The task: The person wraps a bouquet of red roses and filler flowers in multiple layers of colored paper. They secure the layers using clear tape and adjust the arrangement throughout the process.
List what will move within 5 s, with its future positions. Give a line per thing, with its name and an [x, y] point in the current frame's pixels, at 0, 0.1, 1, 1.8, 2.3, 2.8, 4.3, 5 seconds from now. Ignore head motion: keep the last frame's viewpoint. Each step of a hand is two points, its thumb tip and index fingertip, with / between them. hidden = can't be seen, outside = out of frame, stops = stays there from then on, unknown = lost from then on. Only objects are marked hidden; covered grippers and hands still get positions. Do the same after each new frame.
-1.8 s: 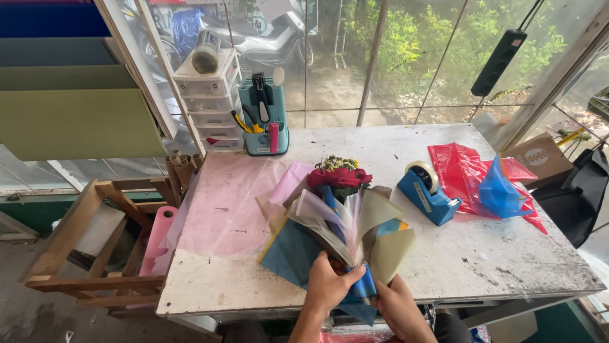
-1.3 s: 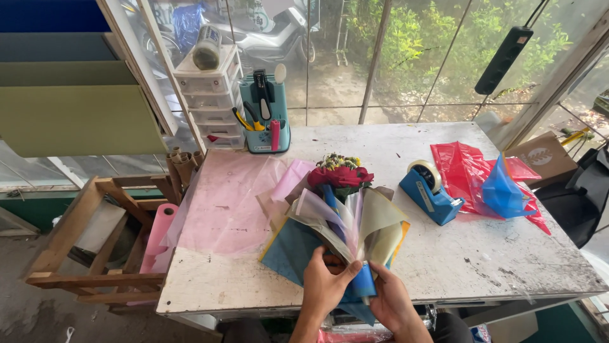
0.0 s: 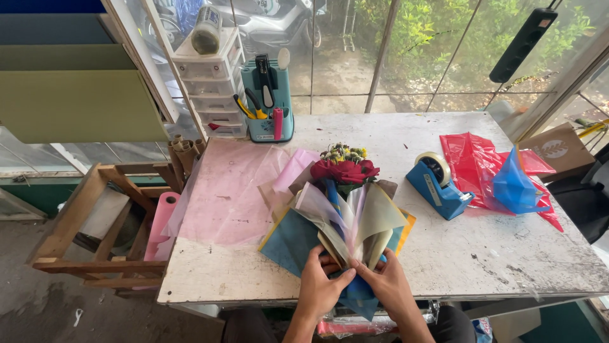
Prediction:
strip of clear tape: hidden hidden hidden hidden hidden [464, 187] [465, 200] [409, 234]
left hand: [352, 270]/[331, 245] [350, 269]/[331, 247] [350, 263]/[343, 254] stops
right hand: [355, 259]/[366, 248] [360, 259]/[367, 251] [367, 262]/[378, 248] [451, 207]/[453, 202] [394, 259]/[391, 251] [474, 188]/[479, 182] [469, 204]/[460, 212] [437, 242]/[429, 251]

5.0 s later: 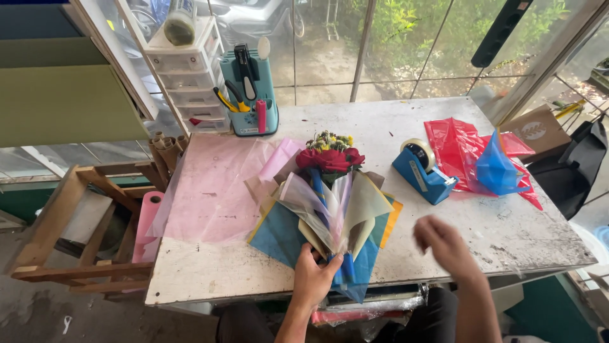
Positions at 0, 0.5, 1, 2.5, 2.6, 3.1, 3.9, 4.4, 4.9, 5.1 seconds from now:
strip of clear tape: [396, 218] [351, 249] [350, 251] [343, 245] [343, 246] [342, 248] [346, 250] [346, 251] hidden hidden
left hand: [340, 254]/[327, 243] [340, 253]/[329, 242] [340, 253]/[329, 241] [340, 247]/[328, 231] stops
right hand: [422, 223]/[415, 233] [360, 242]/[362, 256] [359, 246]/[358, 257] [349, 240]/[352, 248] [349, 241]/[354, 248] [347, 243]/[359, 251] [354, 252]/[354, 259] [361, 251]/[359, 260] [346, 243]/[350, 259] [346, 240]/[350, 258]

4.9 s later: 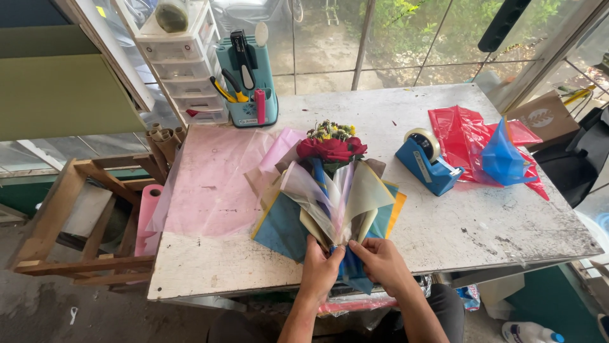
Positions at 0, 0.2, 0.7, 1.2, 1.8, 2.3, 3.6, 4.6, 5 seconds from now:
strip of clear tape: hidden hidden hidden hidden hidden [435, 151] [452, 172] [382, 221] [346, 246]
right hand: [351, 241]/[355, 258] [351, 238]/[356, 256] [355, 237]/[359, 255] [358, 238]/[358, 249] [441, 171]/[448, 172] [438, 158]/[445, 161] [454, 177]/[454, 180] [449, 261]/[457, 235] [354, 252]/[351, 247]

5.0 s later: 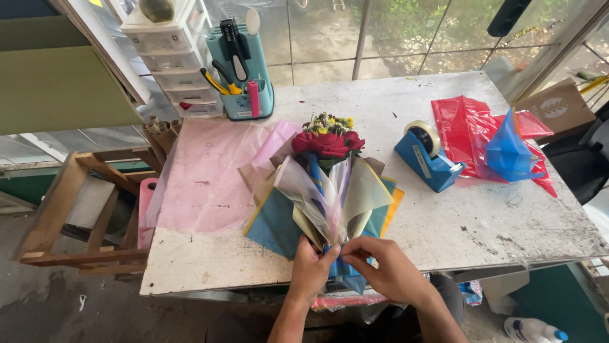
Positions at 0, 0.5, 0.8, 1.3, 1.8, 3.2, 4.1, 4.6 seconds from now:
left hand: [338, 245]/[326, 231] [333, 248]/[323, 236] [331, 252]/[320, 242] [335, 248]/[323, 232] [333, 244]/[324, 227] [310, 244]/[300, 232] [309, 252]/[311, 249] [305, 248]/[307, 244]
right hand: [347, 260]/[344, 253] [322, 249]/[321, 248] [318, 247]/[321, 246] [316, 239]/[312, 234] [342, 252]/[381, 217] [344, 253]/[361, 219] [318, 260]/[320, 256] [315, 252]/[323, 252]

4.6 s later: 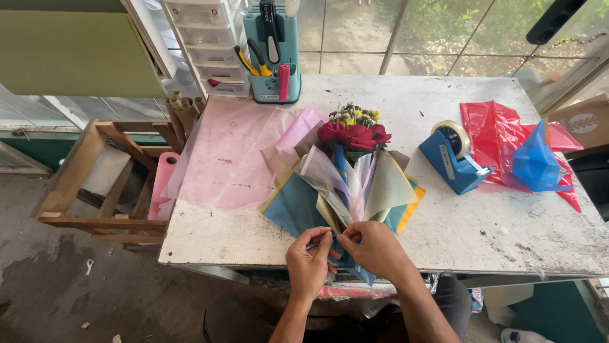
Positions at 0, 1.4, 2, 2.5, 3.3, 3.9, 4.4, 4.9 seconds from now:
left hand: [330, 234]/[331, 231] [327, 237]/[323, 238] [331, 235]/[327, 233] [337, 233]/[331, 235] [346, 232]/[323, 228] [348, 227]/[335, 237] [346, 226]/[336, 237] [343, 230]/[334, 223]
right hand: [340, 238]/[347, 240] [334, 230]/[341, 233] [336, 227]/[347, 233] [354, 237]/[369, 224] [350, 243]/[380, 232] [351, 246]/[379, 233] [350, 248]/[378, 234] [363, 235]/[384, 227]

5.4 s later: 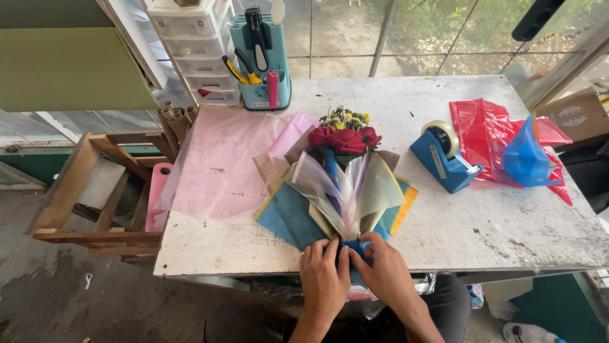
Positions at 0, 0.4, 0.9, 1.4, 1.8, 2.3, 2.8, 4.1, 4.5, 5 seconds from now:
wrapped bouquet of red roses: [346, 180] [348, 186] [345, 185] [345, 185] [345, 185] [345, 185] [349, 181] [353, 139] [360, 90] [365, 93]
folded olive-green wrapping paper: [379, 192] [383, 197] [379, 194] [379, 194] [379, 194] [379, 194] [383, 193] [390, 168] [398, 131] [390, 146]
left hand: [346, 249]/[338, 239] [346, 257]/[341, 243] [297, 184]/[280, 154] [302, 193]/[300, 168] [294, 182]/[287, 164] [326, 232]/[298, 212] [353, 239]/[312, 212] [348, 223]/[346, 194] [343, 175]/[342, 155] [341, 174]/[337, 156]
right hand: [351, 253]/[363, 240] [361, 260]/[363, 241] [398, 178]/[402, 174] [373, 144]/[381, 131] [381, 142]/[384, 132] [410, 152]/[415, 162] [362, 240]/[379, 228] [358, 229]/[357, 203] [355, 178]/[352, 164] [353, 174]/[352, 161]

